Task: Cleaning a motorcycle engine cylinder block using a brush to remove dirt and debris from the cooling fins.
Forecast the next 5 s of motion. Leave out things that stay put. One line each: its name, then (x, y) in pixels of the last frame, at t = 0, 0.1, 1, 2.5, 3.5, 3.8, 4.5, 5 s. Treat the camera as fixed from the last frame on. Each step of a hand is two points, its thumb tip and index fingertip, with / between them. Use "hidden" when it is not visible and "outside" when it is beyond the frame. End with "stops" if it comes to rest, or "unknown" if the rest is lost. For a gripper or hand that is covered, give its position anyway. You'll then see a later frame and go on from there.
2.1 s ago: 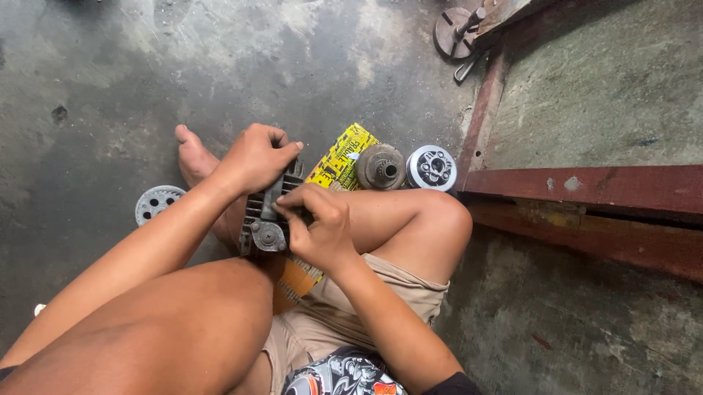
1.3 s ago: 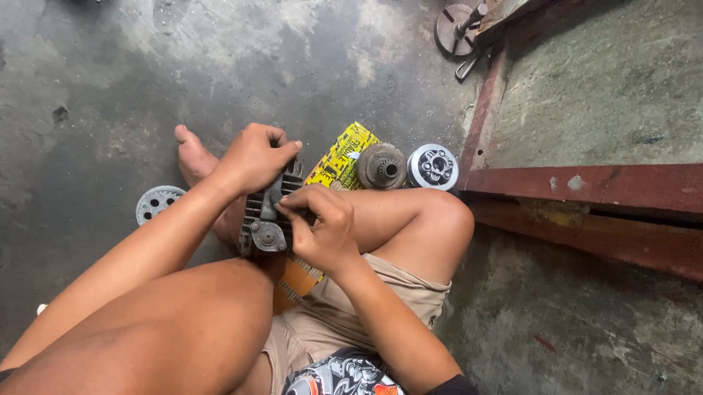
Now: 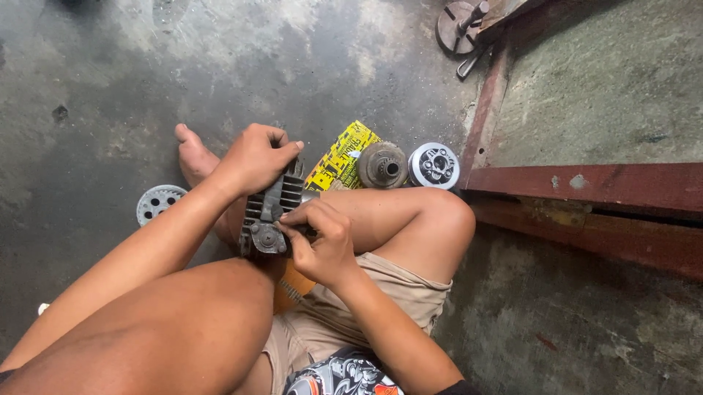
small dark cleaning brush: (279, 222) (279, 223) (280, 222) (285, 202) (282, 215) (286, 180) (290, 183) (294, 174)
right hand: (283, 222)/(283, 225) (283, 223)/(284, 227) (283, 222)/(288, 224) (292, 198)/(287, 205) (289, 208)/(284, 218) (291, 179)/(289, 184) (293, 182)/(292, 188) (299, 171)/(297, 180)

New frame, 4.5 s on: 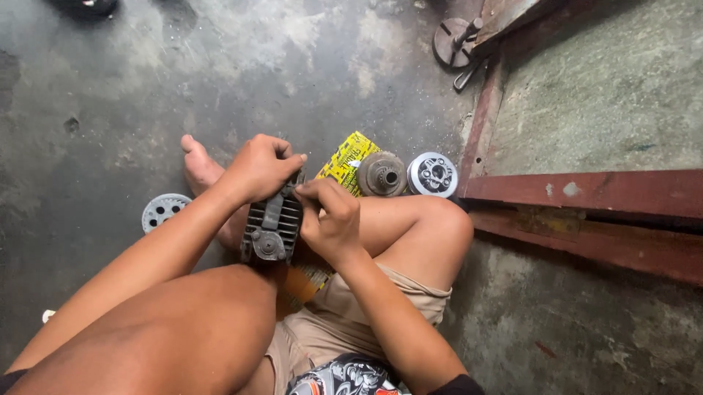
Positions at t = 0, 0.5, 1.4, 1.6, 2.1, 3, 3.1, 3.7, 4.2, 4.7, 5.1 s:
small dark cleaning brush: (295, 190) (299, 181) (298, 176) (297, 179) (287, 235) (280, 232) (282, 227) (290, 172) (294, 172) (319, 198) (311, 199)
left hand: (299, 163)/(286, 176) (302, 165)/(288, 178) (302, 164)/(286, 177) (301, 163)/(287, 177) (298, 160)/(285, 176) (298, 160)/(286, 176) (298, 160)/(285, 175) (297, 142)/(289, 173) (300, 139)/(292, 176) (301, 152)/(282, 180) (302, 152)/(283, 178)
right hand: (298, 189)/(297, 194) (303, 178)/(302, 187) (302, 172)/(299, 179) (303, 178)/(302, 185) (293, 232)/(292, 239) (281, 225)/(283, 235) (285, 220)/(285, 231) (295, 172)/(294, 179) (297, 174)/(298, 177) (324, 201)/(326, 200) (312, 202)/(315, 201)

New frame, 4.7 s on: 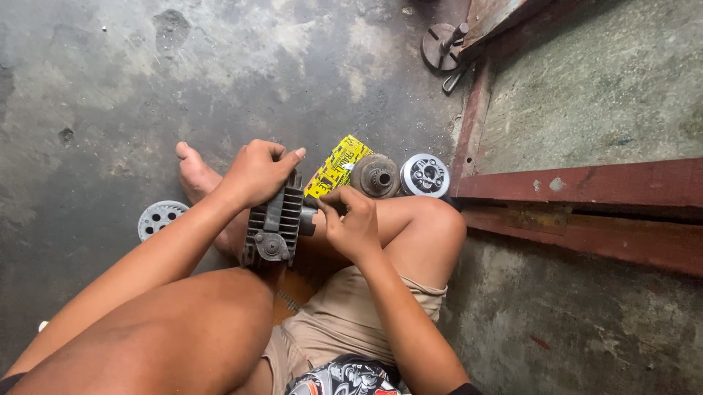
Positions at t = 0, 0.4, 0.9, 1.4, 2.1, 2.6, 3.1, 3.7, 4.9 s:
small dark cleaning brush: (315, 200) (307, 201) (306, 222) (302, 223) (301, 223) (302, 223) (298, 229) (288, 225) (291, 217)
right hand: (320, 203)/(322, 201) (308, 204)/(311, 203) (306, 225)/(310, 223) (301, 227)/(305, 227) (300, 225)/(304, 225) (303, 226)/(306, 226) (298, 234)/(303, 233) (288, 229)/(294, 228) (293, 217)/(296, 221)

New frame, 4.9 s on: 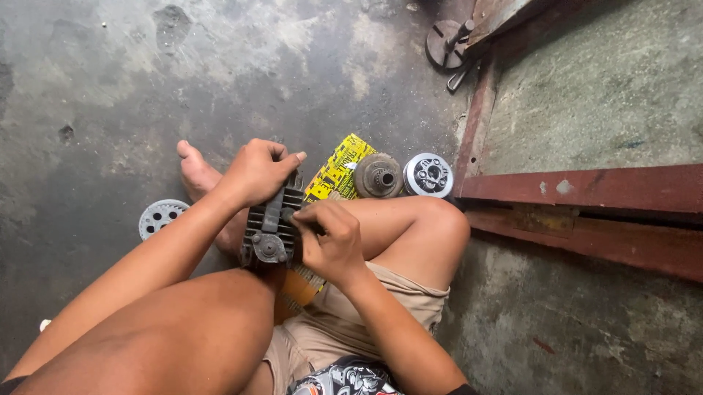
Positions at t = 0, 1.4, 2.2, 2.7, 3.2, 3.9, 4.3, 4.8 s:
small dark cleaning brush: (291, 217) (290, 222) (289, 223) (287, 230) (286, 229) (289, 228) (282, 234) (281, 232)
right hand: (293, 218)/(296, 221) (291, 225)/(296, 228) (289, 225)/(294, 226) (287, 231)/(290, 233) (288, 227)/(289, 234) (290, 227)/(292, 232) (283, 232)/(285, 239) (284, 227)/(284, 237)

